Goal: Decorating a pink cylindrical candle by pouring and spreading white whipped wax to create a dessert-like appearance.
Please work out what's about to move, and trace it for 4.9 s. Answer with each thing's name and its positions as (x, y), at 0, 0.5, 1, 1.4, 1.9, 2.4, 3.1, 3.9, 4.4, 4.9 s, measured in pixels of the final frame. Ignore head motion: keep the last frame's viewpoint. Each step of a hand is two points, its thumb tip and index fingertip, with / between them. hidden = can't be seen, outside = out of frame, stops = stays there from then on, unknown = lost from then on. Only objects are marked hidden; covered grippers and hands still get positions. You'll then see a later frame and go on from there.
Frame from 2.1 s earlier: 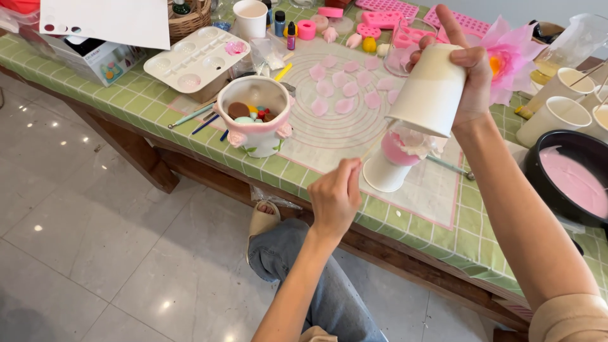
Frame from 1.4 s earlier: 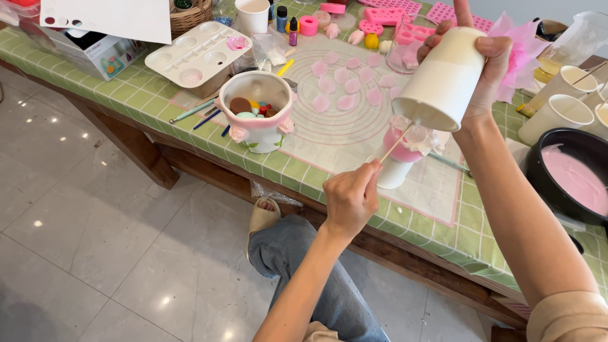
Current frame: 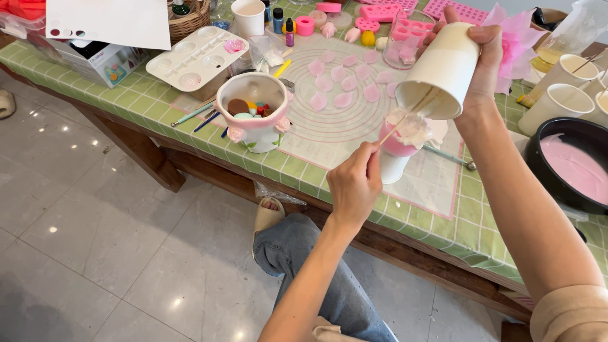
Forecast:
white paper cup of whipped wax: (440, 71) (441, 70) (442, 69) (441, 72) (438, 73) (439, 71) (433, 74) (436, 72) (446, 69) (483, 54)
thin wooden stick: (395, 128) (379, 135) (387, 126) (370, 131) (378, 135) (376, 142) (367, 127) (362, 139) (388, 146) (372, 140)
left hand: (375, 150)/(376, 150) (356, 159)/(355, 158) (365, 150)/(364, 149) (351, 153)/(350, 152) (360, 152)/(361, 149) (351, 160)/(352, 158) (345, 147)/(347, 145) (341, 158)/(342, 156) (369, 163)/(371, 167) (354, 160)/(353, 159)
right hand: (473, 29)/(450, 3) (475, 30)/(450, 2) (478, 25)/(451, 15) (477, 29)/outside (476, 34)/outside (472, 35)/(449, 8) (464, 40)/(441, 2) (473, 32)/outside (487, 23)/outside (530, 15)/(506, 8)

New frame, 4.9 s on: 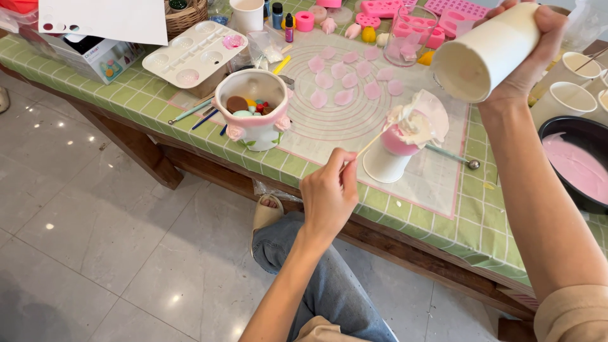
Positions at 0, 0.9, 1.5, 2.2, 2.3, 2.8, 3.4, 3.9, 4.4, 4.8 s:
white paper cup of whipped wax: (486, 53) (483, 64) (484, 63) (468, 58) (471, 62) (470, 66) (463, 69) (465, 70) (454, 77) (446, 75)
thin wooden stick: (372, 142) (369, 148) (426, 96) (474, 71) (485, 87) (459, 94) (453, 94) (444, 96) (431, 97) (417, 90)
left hand: (355, 161)/(353, 161) (342, 172)/(348, 163) (390, 133)/(392, 125) (482, 107)/(481, 101) (485, 122)/(492, 118) (449, 138)/(461, 136) (448, 128)/(448, 125) (438, 125)/(441, 121) (424, 122)/(422, 115) (408, 122)/(412, 118)
right hand: (536, 14)/(511, 6) (536, 19)/(504, 1) (518, 17)/(482, 23) (492, 22)/(457, 28) (492, 24)/(457, 28) (494, 23)/(461, 29) (488, 20)/(453, 27) (494, 19)/(459, 18) (485, 27)/(452, 23) (481, 33)/(452, 24)

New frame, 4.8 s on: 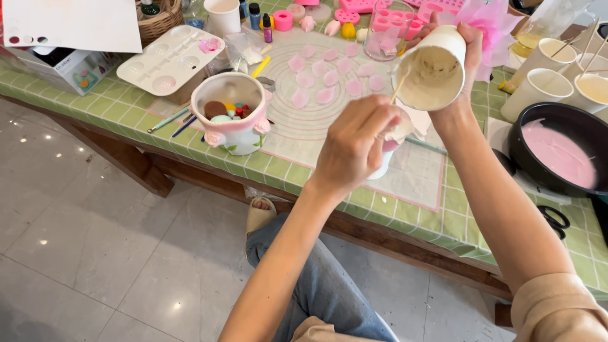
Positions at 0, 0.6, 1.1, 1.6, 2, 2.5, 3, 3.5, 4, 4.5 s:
white paper cup of whipped wax: (431, 70) (427, 71) (433, 70) (435, 77) (439, 77) (432, 71) (432, 73) (435, 73) (413, 63) (417, 67)
thin wooden stick: (398, 89) (414, 106) (419, 91) (428, 94) (435, 103) (449, 119) (430, 120) (408, 112) (422, 114) (372, 92)
left hand: (392, 122)/(395, 118) (402, 125)/(404, 122) (410, 128)/(411, 127) (421, 123)/(420, 124) (423, 126)/(422, 127) (435, 156)/(428, 155) (425, 153)/(423, 154) (400, 123)/(401, 126) (407, 151)/(416, 139) (348, 101)/(361, 104)
right hand: (464, 25)/(434, 18) (467, 29)/(441, 14) (473, 31)/(447, 13) (472, 34)/(447, 9) (471, 32)/(446, 6) (467, 28)/(443, 2) (472, 25)/outside (474, 23)/outside (457, 20)/(435, 22) (459, 31)/(429, 32)

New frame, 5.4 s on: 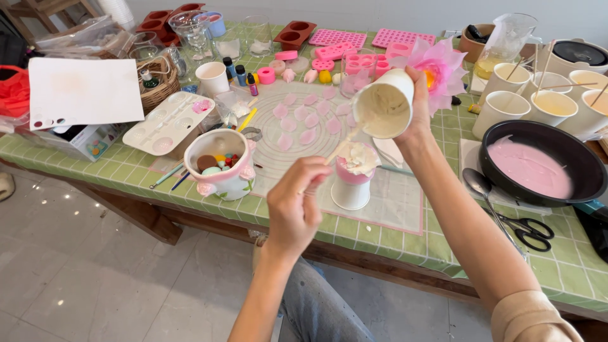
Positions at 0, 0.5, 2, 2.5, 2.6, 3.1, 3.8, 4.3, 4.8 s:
white paper cup of whipped wax: (385, 105) (385, 105) (375, 103) (376, 97) (376, 96) (393, 96) (410, 109) (424, 245) (377, 235)
thin wooden stick: (338, 149) (348, 157) (386, 156) (359, 146) (358, 144) (346, 171) (330, 192) (296, 205) (291, 194)
left hand: (311, 165)/(319, 160) (326, 182)/(337, 175) (377, 199)/(382, 196) (354, 191)/(358, 188) (352, 191)/(356, 187) (335, 221)/(336, 218) (306, 229)/(315, 219) (275, 227)/(284, 223) (256, 209)/(264, 203)
right hand: (411, 67)/(392, 71) (408, 64)/(388, 65) (396, 61)/(376, 51) (399, 54)/(382, 54) (398, 53)/(381, 56) (416, 57)/(399, 54) (438, 71)/(420, 60) (410, 196)/(377, 196) (369, 195)/(321, 200)

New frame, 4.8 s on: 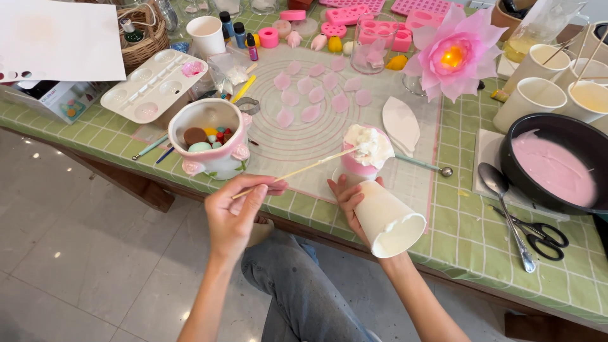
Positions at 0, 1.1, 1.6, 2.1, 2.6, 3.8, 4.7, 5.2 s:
white paper cup of whipped wax: (387, 219) (422, 223) (424, 215) stops
thin wooden stick: (298, 171) (316, 143) (315, 155) (310, 162) (310, 168) (306, 172) (304, 170) (304, 163)
left hand: (259, 185)/(269, 179) (291, 151)/(294, 144) (288, 163)/(289, 157) (286, 174)/(287, 169) (283, 178)/(284, 172) (273, 182)/(274, 176) (274, 181)/(274, 175) (280, 177)/(280, 171)
right hand: (381, 176)/(328, 179) (402, 172)/(373, 175) (405, 172)/(386, 174) (409, 173)/(391, 173) stops

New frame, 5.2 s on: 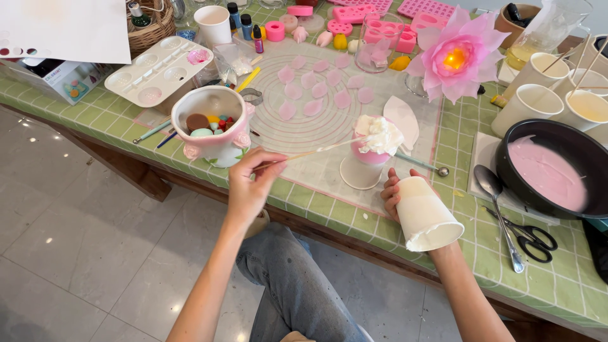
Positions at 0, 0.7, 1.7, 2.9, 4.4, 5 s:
thin wooden stick: (309, 153) (332, 157) (306, 143) (312, 148) (312, 149) (319, 148)
left hand: (285, 166)/(285, 160) (304, 177)/(304, 173) (295, 150)/(295, 144) (290, 161)/(291, 158) (282, 165)/(280, 163) (290, 153)/(289, 151)

